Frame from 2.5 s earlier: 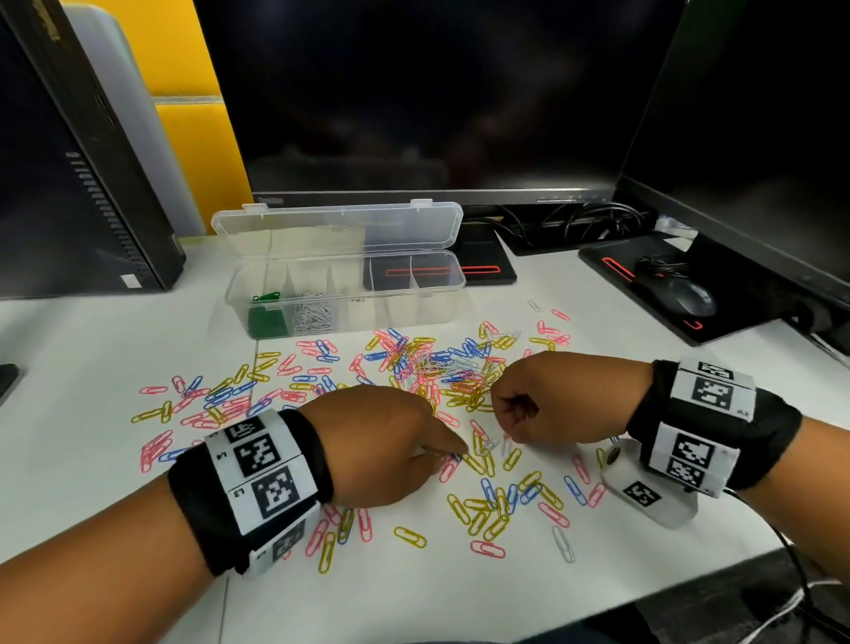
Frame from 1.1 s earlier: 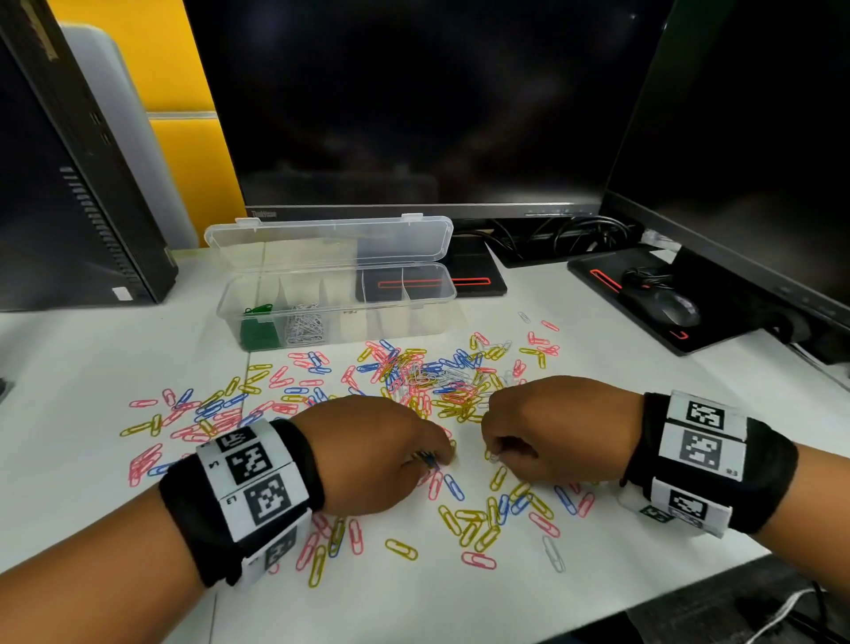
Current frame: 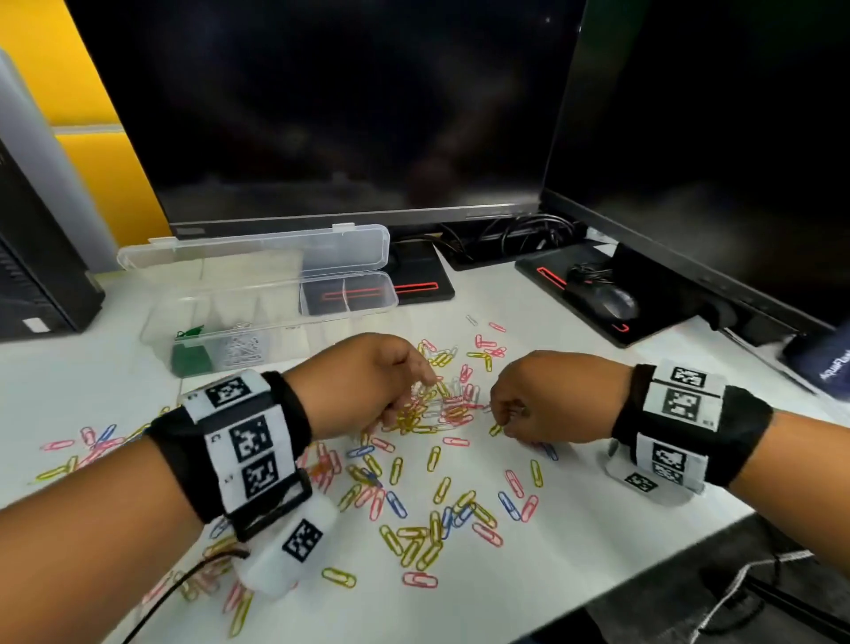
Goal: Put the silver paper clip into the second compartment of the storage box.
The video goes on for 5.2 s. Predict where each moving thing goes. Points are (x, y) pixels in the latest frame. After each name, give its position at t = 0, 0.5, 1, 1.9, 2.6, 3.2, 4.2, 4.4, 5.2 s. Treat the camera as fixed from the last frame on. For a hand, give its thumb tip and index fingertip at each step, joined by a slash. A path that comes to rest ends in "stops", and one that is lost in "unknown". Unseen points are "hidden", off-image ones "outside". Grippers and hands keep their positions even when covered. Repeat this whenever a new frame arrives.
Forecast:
silver paper clip: hidden (546, 348) hidden hidden (552, 347) hidden hidden (486, 322) hidden
bunch of silver paper clips: hidden hidden hidden hidden (383, 350) hidden (203, 292) hidden hidden
left hand: (419, 363)/(429, 391) (429, 402)/(423, 416) (438, 412)/(436, 423) (418, 396)/(420, 408) (397, 336)/(403, 353) (441, 389)/(445, 393) (215, 257)/(227, 265) (215, 244)/(237, 267) (188, 343)/(203, 325)
right hand: (505, 424)/(503, 427) (544, 346)/(535, 344) (492, 402)/(502, 396) (498, 404)/(496, 407) (548, 343)/(533, 341) (518, 396)/(528, 394) (513, 359)/(531, 364) (465, 326)/(475, 311) (210, 292)/(204, 292)

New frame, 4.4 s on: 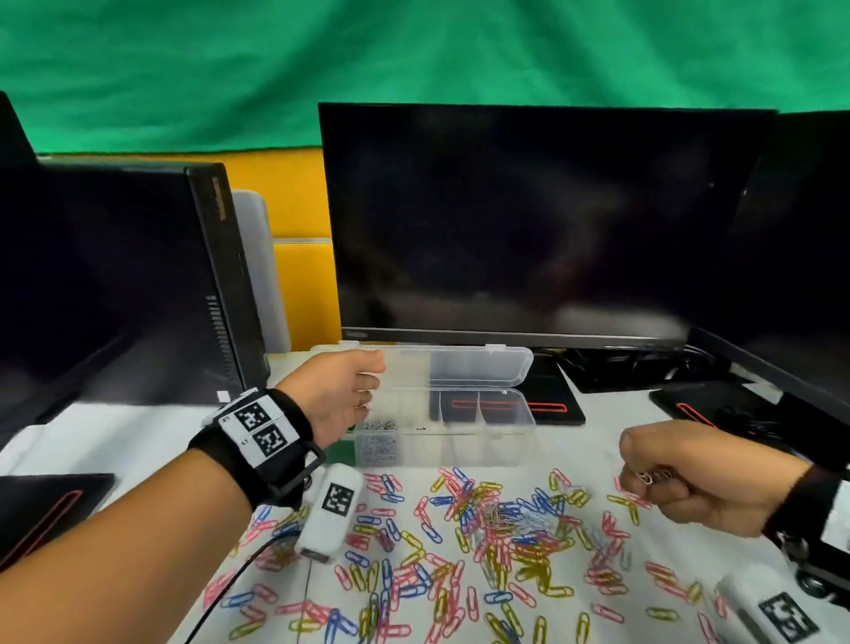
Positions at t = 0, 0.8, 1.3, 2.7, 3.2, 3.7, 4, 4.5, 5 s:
left hand: (386, 355)/(394, 373) (350, 441)/(358, 423) (429, 520)/(440, 515) (496, 496)/(516, 512) (500, 499)/(503, 502) (516, 499)/(530, 497) (524, 528)/(525, 524) (508, 464)/(488, 488) (514, 503)/(511, 504)
right hand: (622, 473)/(636, 459) (378, 399)/(369, 395) (725, 572)/(713, 586) (535, 509)/(517, 498) (544, 509)/(515, 496) (543, 521)/(529, 515) (549, 523)/(541, 522) (554, 497)/(562, 494) (568, 536)/(570, 531)

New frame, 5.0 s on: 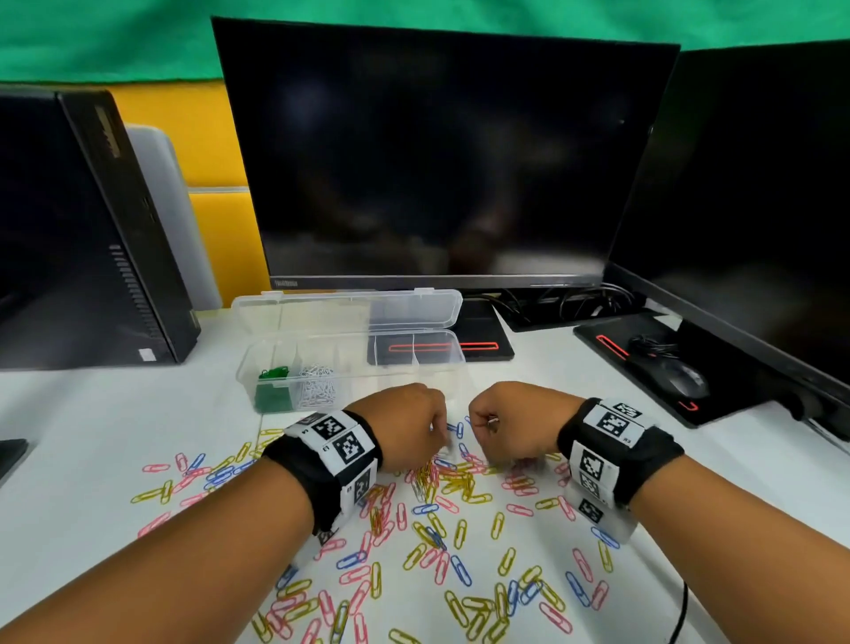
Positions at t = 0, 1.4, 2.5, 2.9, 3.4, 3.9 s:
bunch of silver paper clips: hidden hidden (572, 395) (564, 423) (555, 454) (536, 414)
left hand: (443, 430)/(441, 432) (408, 430)/(418, 447) (406, 500)/(413, 497) (400, 503)/(399, 504) (396, 519)/(411, 506) (408, 534)/(395, 526)
right hand: (490, 453)/(491, 449) (498, 467)/(501, 475) (543, 394)/(550, 390) (548, 453)/(539, 461) (541, 465)/(537, 468) (523, 402)/(521, 409)

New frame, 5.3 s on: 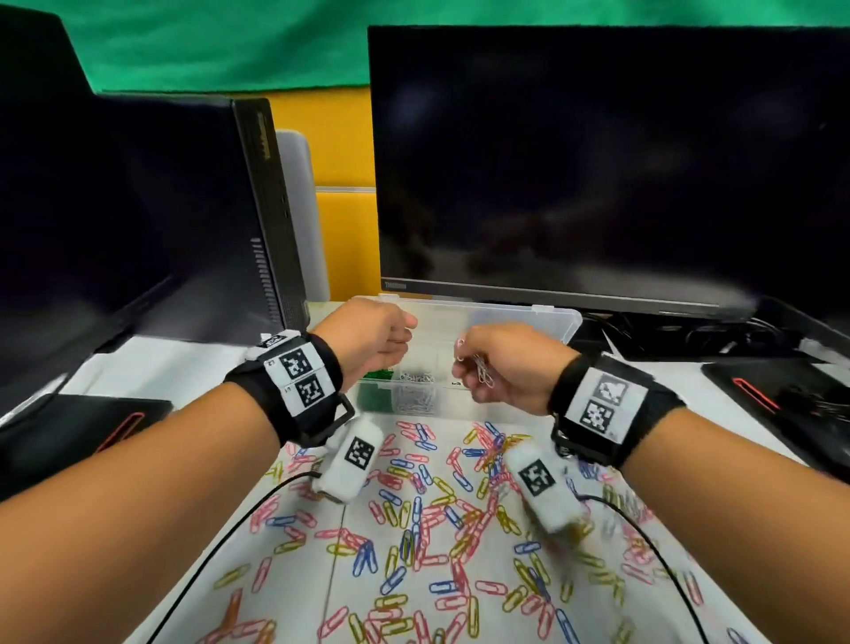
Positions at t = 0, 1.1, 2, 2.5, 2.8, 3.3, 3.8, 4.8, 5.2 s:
left hand: (398, 327)/(415, 328) (504, 461)/(512, 456) (504, 462)/(489, 457) (494, 468)/(482, 467) (479, 458)/(485, 466) (485, 474)/(474, 468) (456, 469)/(480, 464) (456, 433)/(459, 445) (470, 459)/(469, 466)
right hand: (458, 354)/(457, 359) (619, 522)/(600, 521) (540, 449)/(550, 453) (522, 442)/(518, 447) (517, 440)/(520, 448) (547, 424)/(526, 434) (539, 463)/(536, 458) (540, 432)/(524, 442) (527, 458)/(522, 461)

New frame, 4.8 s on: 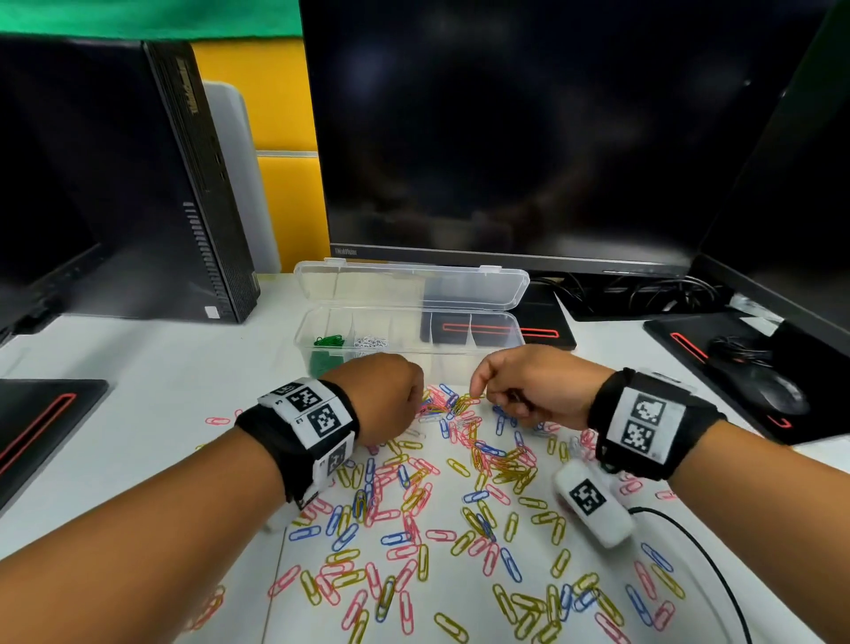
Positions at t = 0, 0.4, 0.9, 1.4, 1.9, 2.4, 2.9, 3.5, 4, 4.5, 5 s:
left hand: (409, 396)/(412, 407) (423, 420)/(423, 427) (412, 393)/(422, 395) (433, 418)/(425, 420) (451, 402)/(454, 419) (441, 384)/(453, 404) (443, 419)/(432, 424) (369, 305)/(377, 301) (353, 331)/(369, 308) (405, 402)/(439, 415) (413, 401)/(443, 396)
right hand: (490, 389)/(474, 400) (478, 416)/(473, 418) (476, 421)/(482, 425) (478, 415)/(481, 423) (479, 408)/(479, 418) (500, 375)/(514, 389) (592, 365)/(606, 375) (500, 368)/(525, 374) (365, 312)/(368, 313) (489, 402)/(444, 401) (465, 411)/(460, 413)

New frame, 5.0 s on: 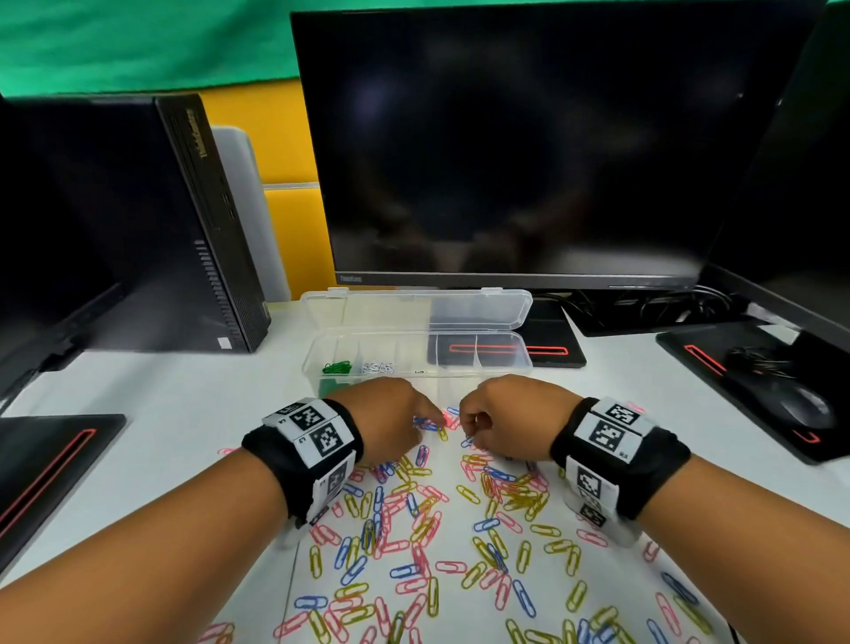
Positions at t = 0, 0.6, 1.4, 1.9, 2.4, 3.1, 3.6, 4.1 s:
left hand: (421, 427)/(451, 420) (479, 448)/(473, 437) (451, 431)/(443, 430) (465, 407)/(439, 420) (461, 427)/(452, 426) (496, 431)/(513, 433) (582, 452)/(549, 449) (570, 421)/(559, 423)
right hand: (473, 435)/(468, 437) (501, 414)/(487, 421) (555, 446)/(557, 452) (581, 478)/(583, 453) (621, 432)/(614, 425) (613, 460)/(609, 455) (639, 449)/(645, 433) (604, 424)/(595, 422)

